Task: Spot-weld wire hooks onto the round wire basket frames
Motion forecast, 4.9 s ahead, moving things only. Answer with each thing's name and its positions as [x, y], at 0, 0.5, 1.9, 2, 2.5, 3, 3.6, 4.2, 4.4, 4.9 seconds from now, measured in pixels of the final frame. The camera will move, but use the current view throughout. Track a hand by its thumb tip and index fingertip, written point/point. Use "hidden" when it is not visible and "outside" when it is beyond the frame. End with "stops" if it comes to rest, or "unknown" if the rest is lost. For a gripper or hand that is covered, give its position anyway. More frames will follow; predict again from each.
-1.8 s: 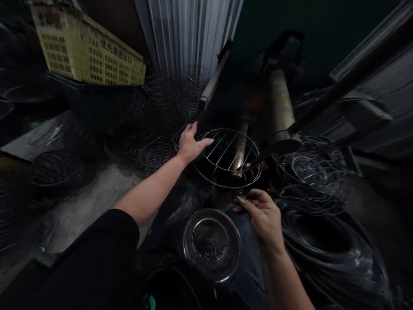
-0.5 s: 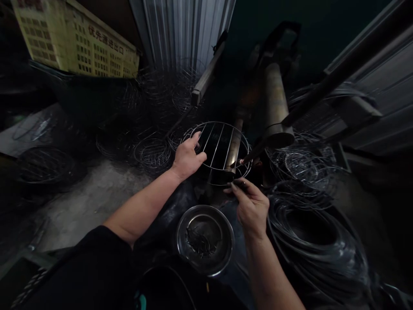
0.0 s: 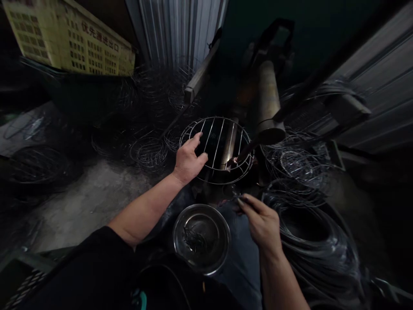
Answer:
round wire basket frame: [217, 150] [219, 148] [220, 148] [220, 148] [222, 147] [222, 147] [221, 150] [220, 149] [222, 149] [225, 146]
bunch of small wire hooks: [235, 201] [232, 172] [231, 180] [231, 179] [232, 175] [233, 172] [244, 184] [234, 190] [228, 178] [230, 175]
left hand: [205, 155]/[204, 132] [206, 155]/[205, 129] [207, 153]/[203, 128] [207, 153]/[204, 128] [208, 149]/[207, 125] [210, 149]/[207, 125] [210, 151]/[205, 128] [211, 155]/[208, 129] [213, 155]/[211, 129] [216, 152]/[214, 127]
right hand: [237, 201]/[238, 198] [235, 174]/[236, 172] [233, 174]/[235, 175] [233, 174]/[235, 174] [234, 170]/[236, 171] [235, 170]/[236, 171] [242, 178]/[241, 176] [235, 183]/[239, 182] [229, 175]/[227, 174] [232, 172]/[232, 170]

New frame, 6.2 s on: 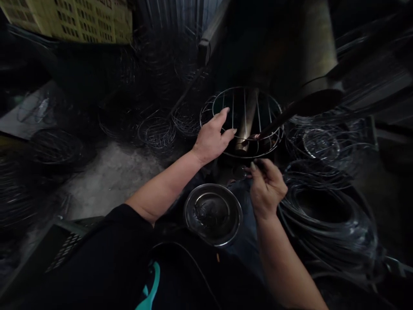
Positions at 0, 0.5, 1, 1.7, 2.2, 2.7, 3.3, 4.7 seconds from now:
round wire basket frame: [242, 122] [242, 122] [241, 123] [237, 129] [240, 125] [242, 124] [240, 124] [235, 130]
bunch of small wire hooks: [216, 196] [201, 216] [202, 216] [246, 161] [250, 155] [250, 152] [251, 148] [258, 236]
left hand: [233, 130]/[234, 106] [218, 114]/[226, 94] [228, 108]/[245, 115] [221, 128]/[236, 123] [222, 123]/[244, 120] [224, 121]/[245, 118] [224, 120]/[244, 119] [223, 138]/[239, 125]

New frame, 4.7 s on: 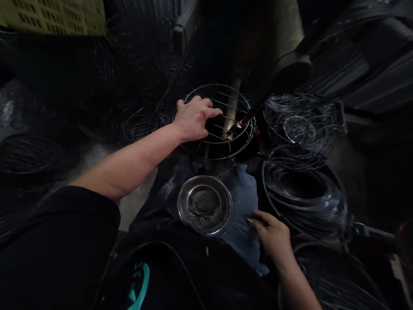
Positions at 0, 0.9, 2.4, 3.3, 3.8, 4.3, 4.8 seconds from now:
round wire basket frame: [218, 121] [219, 114] [224, 113] [223, 113] [222, 114] [222, 114] [217, 115]
bunch of small wire hooks: [247, 220] [237, 141] [234, 137] [236, 138] [235, 143] [234, 143] [196, 207]
left hand: [207, 129]/[222, 115] [207, 123]/[223, 109] [209, 115]/[229, 106] [210, 114]/[231, 106] [210, 115]/[230, 106] [209, 114]/[230, 106] [204, 122]/[222, 105]
right hand: [250, 217]/[250, 212] [238, 136]/[237, 135] [237, 133]/[238, 133] [238, 135]/[239, 134] [237, 137]/[239, 138] [234, 137]/[238, 138] [201, 212]/[195, 211]

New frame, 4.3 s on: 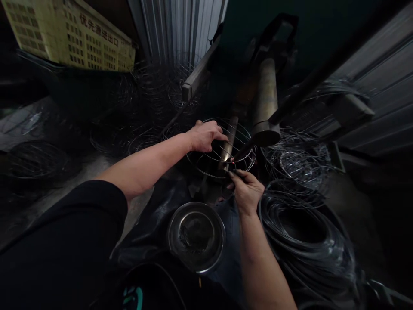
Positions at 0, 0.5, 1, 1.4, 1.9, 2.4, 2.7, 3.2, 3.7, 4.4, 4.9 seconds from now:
round wire basket frame: [221, 147] [216, 148] [208, 151] [215, 150] [215, 152] [216, 147] [217, 146] [221, 145] [220, 147] [221, 147] [213, 145]
bunch of small wire hooks: [229, 176] [188, 238] [221, 233] [248, 252] [235, 201] [228, 172] [226, 175] [229, 173] [230, 172] [190, 234] [190, 238]
left hand: [209, 147]/[227, 142] [204, 153]/[221, 140] [203, 162]/[216, 146] [212, 162]/[223, 144] [210, 162]/[221, 145] [212, 158]/[222, 141] [212, 156]/[224, 141] [214, 153]/[227, 139] [213, 151]/[227, 139] [214, 157]/[222, 139] [212, 151]/[214, 134]
right hand: [230, 171]/[234, 172] [192, 245]/[186, 242] [221, 231]/[220, 227] [248, 253]/[247, 247] [241, 206]/[234, 201] [230, 171]/[228, 169] [229, 174]/[230, 173] [232, 171]/[232, 171] [233, 168]/[233, 169] [192, 241]/[189, 240] [193, 231]/[198, 223]

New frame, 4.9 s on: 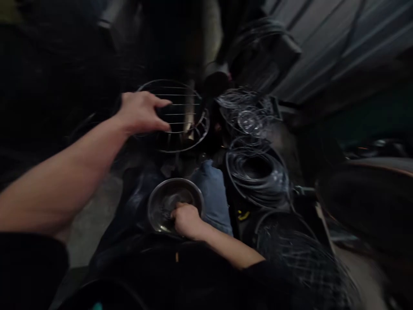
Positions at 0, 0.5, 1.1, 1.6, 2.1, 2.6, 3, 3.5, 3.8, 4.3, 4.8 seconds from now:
round wire basket frame: [172, 116] [179, 119] [179, 116] [177, 114] [179, 113] [179, 116] [177, 114] [180, 118] [182, 120] [182, 121] [185, 129]
bunch of small wire hooks: [174, 213] [187, 207] [193, 143] [190, 140] [193, 142] [193, 139] [194, 141] [194, 142] [195, 144] [198, 149] [218, 175]
left hand: [171, 124]/[170, 104] [174, 133]/[177, 111] [178, 132]/[178, 109] [176, 129]/[177, 107] [175, 128]/[178, 106] [177, 127]/[178, 109] [176, 127]/[178, 106] [179, 128]/[178, 109] [180, 128]/[179, 107] [179, 130]/[179, 109] [177, 142]/[174, 122]
right hand: [175, 206]/[179, 198] [190, 206]/[182, 206] [197, 142]/[196, 141] [191, 137]/[191, 135] [193, 138]/[195, 138] [194, 135]/[195, 137] [195, 136]/[196, 137] [196, 140]/[197, 138] [197, 141]/[199, 141] [199, 144]/[204, 140] [216, 175]/[219, 170]

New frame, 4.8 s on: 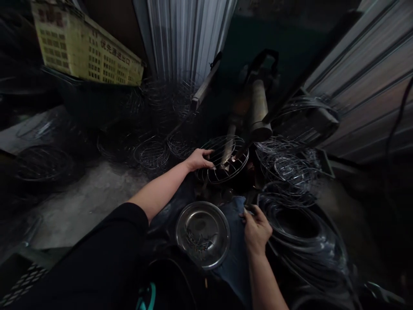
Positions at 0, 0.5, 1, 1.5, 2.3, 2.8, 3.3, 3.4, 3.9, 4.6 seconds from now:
round wire basket frame: [223, 159] [219, 162] [222, 163] [220, 160] [218, 165] [218, 172] [217, 176] [216, 175] [213, 174] [203, 164]
bunch of small wire hooks: [247, 209] [245, 216] [242, 214] [239, 210] stops
left hand: [215, 168]/[215, 152] [216, 168]/[214, 156] [220, 175]/[220, 164] [219, 176]/[213, 158] [216, 179]/[210, 161] [222, 173]/[216, 175] [213, 165]/[211, 174] [210, 165]/[209, 174] [213, 169]/[210, 174] [205, 183]/[196, 166]
right hand: [245, 208]/[249, 205] [243, 213]/[247, 209] [240, 214]/[242, 209] [237, 211]/[239, 208] stops

